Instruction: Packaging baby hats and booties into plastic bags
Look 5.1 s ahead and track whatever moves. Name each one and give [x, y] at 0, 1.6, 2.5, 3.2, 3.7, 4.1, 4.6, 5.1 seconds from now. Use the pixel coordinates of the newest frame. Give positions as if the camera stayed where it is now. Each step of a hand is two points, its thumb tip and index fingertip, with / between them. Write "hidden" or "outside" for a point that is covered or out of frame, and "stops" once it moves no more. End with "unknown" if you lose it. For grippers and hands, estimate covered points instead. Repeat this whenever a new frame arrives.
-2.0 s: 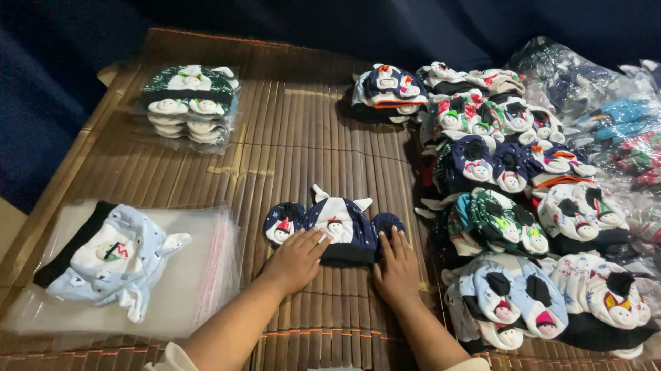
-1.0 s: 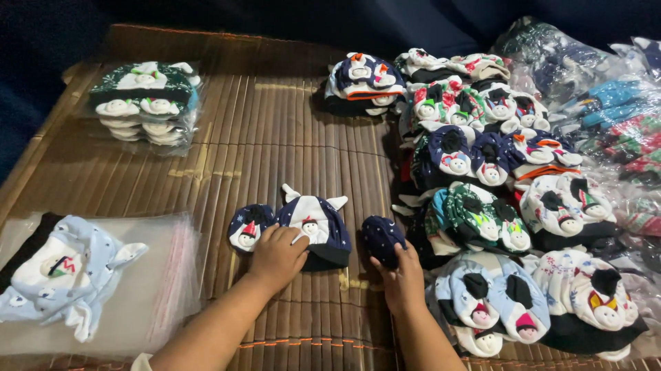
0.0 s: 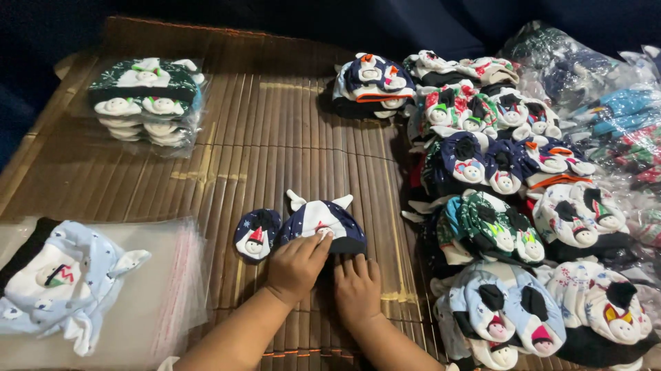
navy and white baby hat: [323, 227] [327, 232] [303, 228] [326, 230] stops
navy baby bootie: [349, 257] [342, 270] stops
navy baby bootie: [256, 234] [260, 230] [333, 220] [305, 256] [301, 267] [304, 269] [307, 271] [309, 271]
left hand: [324, 247]/[330, 231] [314, 242]/[307, 230] [302, 253]/[313, 241] [291, 246]/[295, 241] [296, 246]/[300, 231] [296, 252]/[299, 235] [291, 259]/[297, 243] [294, 259]/[298, 240]
right hand: [338, 274]/[340, 259] [249, 260]/[243, 227] [349, 227]/[345, 209] [303, 290]/[295, 269] [298, 288]/[295, 264] [303, 270]/[299, 254] [322, 282]/[313, 261] [356, 265]/[357, 254]

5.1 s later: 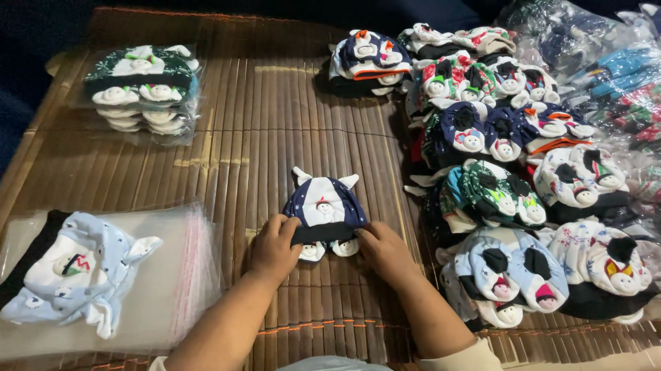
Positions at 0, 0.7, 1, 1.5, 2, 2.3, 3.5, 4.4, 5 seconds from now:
left hand: [296, 241]/[298, 222] [291, 238]/[298, 223] [301, 248]/[301, 230] [320, 212]/[316, 189] [321, 218]/[315, 187] [314, 221]/[309, 189] [172, 269]/[138, 245] [163, 280]/[156, 248] [156, 270]/[147, 246]
right hand: [357, 244]/[358, 233] [356, 240]/[352, 232] [358, 251]/[356, 241] [336, 211]/[329, 194] [327, 223]/[330, 193] [328, 221]/[329, 193] [257, 245]/[247, 224] [159, 255]/[186, 244] [191, 250]/[190, 249]

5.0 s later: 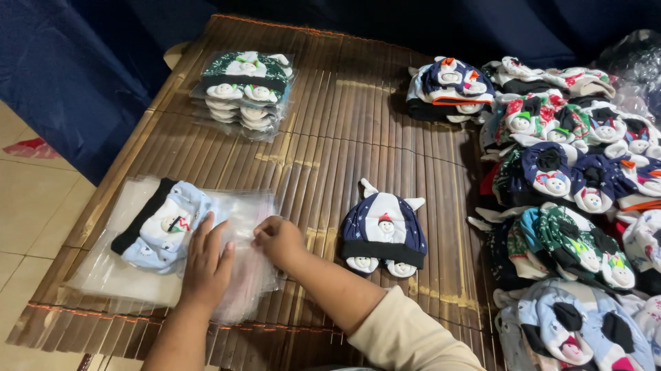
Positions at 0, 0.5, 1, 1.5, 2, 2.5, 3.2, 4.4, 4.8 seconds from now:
navy and white baby hat: [384, 228] [384, 228] [384, 228] [392, 223] [395, 226] [433, 239] [436, 237] [428, 227] [427, 228]
navy baby bootie: [401, 268] [401, 268] [401, 267] [402, 266] [405, 271] [453, 279] [449, 278] hidden hidden
navy baby bootie: [362, 264] [362, 264] [362, 264] [363, 262] [366, 264] [413, 282] [413, 281] hidden hidden
clear plastic bag: [238, 253] [292, 246] [328, 260] [329, 242] [328, 227] [330, 232] [331, 222] stops
left hand: [229, 247]/[225, 224] [243, 252]/[228, 222] [307, 252]/[280, 218] [334, 240]/[307, 211] [342, 243]/[317, 209] [343, 247]/[341, 208] [391, 267]/[415, 255] [391, 268]/[398, 245] [353, 296]/[354, 268]
right hand: [259, 235]/[257, 234] [336, 232]/[336, 232] [372, 249]/[379, 235] [408, 235]/[427, 238] [411, 242]/[429, 235] [451, 248]/[475, 248] [436, 253]/[467, 252] [412, 273]/[416, 249] [416, 275]/[421, 249]

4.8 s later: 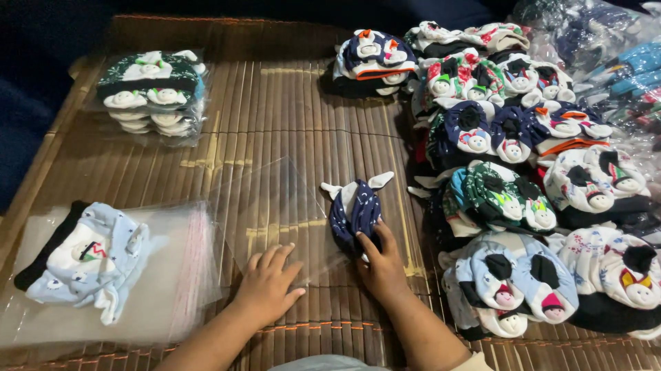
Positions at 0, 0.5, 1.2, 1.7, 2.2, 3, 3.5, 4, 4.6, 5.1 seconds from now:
navy and white baby hat: [355, 212] [385, 214] [336, 268] [361, 273] [372, 242] [345, 246] [347, 245] [334, 229] [330, 230] [324, 217]
clear plastic bag: [271, 223] [288, 199] [304, 192] [304, 192] [302, 191] [299, 191] [301, 194] [311, 201] stops
left hand: [301, 291]/[298, 263] [296, 245]/[300, 233] [307, 230]/[310, 216] [306, 232]/[313, 217] [315, 231]/[318, 214] [315, 238]/[318, 213] [329, 239]/[326, 211] [346, 253]/[343, 220] [345, 258]/[342, 226] [354, 264]/[353, 231]
right hand: [361, 259]/[360, 233] [396, 257]/[401, 229] [371, 298]/[364, 272] [393, 285]/[386, 263] [398, 250]/[399, 236] [360, 276]/[366, 247] [353, 275]/[365, 245] [350, 273]/[364, 244] [341, 290]/[357, 252] [348, 261]/[349, 243]

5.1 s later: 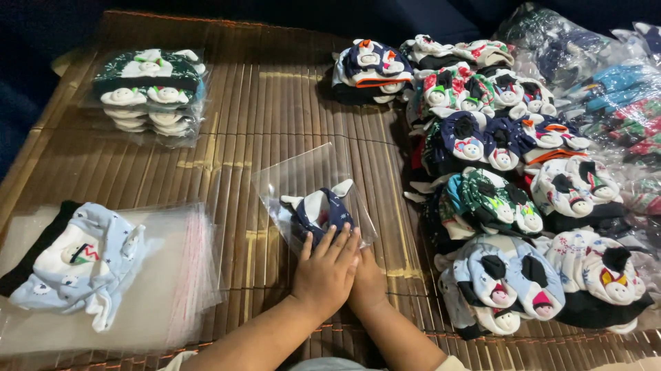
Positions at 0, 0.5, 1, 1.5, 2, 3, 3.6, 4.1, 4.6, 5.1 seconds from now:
navy and white baby hat: [322, 215] [318, 212] [322, 210] [327, 213] [317, 200] [297, 178] [316, 193] [316, 189] stops
navy baby bootie: hidden hidden hidden hidden hidden [290, 212] [295, 229] [295, 224] [300, 222] [300, 220]
clear plastic bag: [315, 202] [316, 202] [320, 204] [319, 205] [313, 199] [301, 188] [318, 207] stops
left hand: [356, 261]/[355, 228] [353, 258]/[358, 224] [351, 253]/[353, 221] [355, 258]/[360, 229] [352, 259]/[358, 232] [332, 241]/[340, 217] [300, 238]/[278, 211] [281, 242]/[270, 219] [284, 232]/[268, 215] [284, 220]/[270, 196]
right hand: [347, 258]/[347, 241] [341, 250]/[346, 234] [340, 264]/[342, 239] [343, 271]/[344, 244] [312, 235]/[312, 212] [292, 224]/[293, 193] [305, 252]/[314, 219] [296, 249]/[302, 216] [317, 291]/[309, 261] [353, 212]/[363, 203]

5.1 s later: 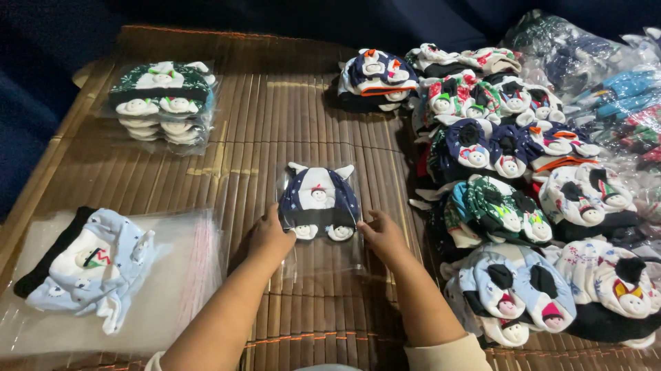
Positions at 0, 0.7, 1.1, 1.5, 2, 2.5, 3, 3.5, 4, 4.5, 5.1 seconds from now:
navy and white baby hat: [319, 198] [320, 202] [320, 201] [323, 207] [319, 201] [317, 200] [316, 198] [317, 200] [318, 204] [320, 208] [322, 214]
navy baby bootie: [340, 232] [338, 236] [339, 234] [344, 242] [339, 242] [334, 242] [335, 242] [335, 242] [335, 244] [340, 245] [344, 249]
navy baby bootie: [305, 231] [303, 234] [304, 232] [310, 242] [312, 240] [307, 241] [305, 239] [308, 241] [306, 243] [301, 245] [305, 250]
clear plastic bag: [321, 218] [321, 221] [321, 221] [325, 234] [319, 230] [317, 230] [316, 229] [317, 230] [318, 232] [321, 237] [325, 240]
left hand: [289, 231]/[276, 207] [286, 237]/[279, 207] [288, 237]/[280, 206] [297, 227]/[286, 199] [319, 206]/[314, 178] [318, 201]/[308, 171] [315, 199]/[305, 171] [316, 202]/[301, 173] [314, 206]/[295, 174] [281, 217]/[272, 201] [277, 260]/[275, 260]
right hand: [358, 223]/[368, 214] [355, 238]/[363, 223] [355, 235]/[366, 222] [353, 230]/[369, 213] [324, 212]/[326, 184] [325, 206]/[326, 179] [319, 204]/[325, 178] [324, 204]/[333, 178] [321, 208]/[336, 183] [375, 210]/[377, 208] [372, 259]/[373, 257]

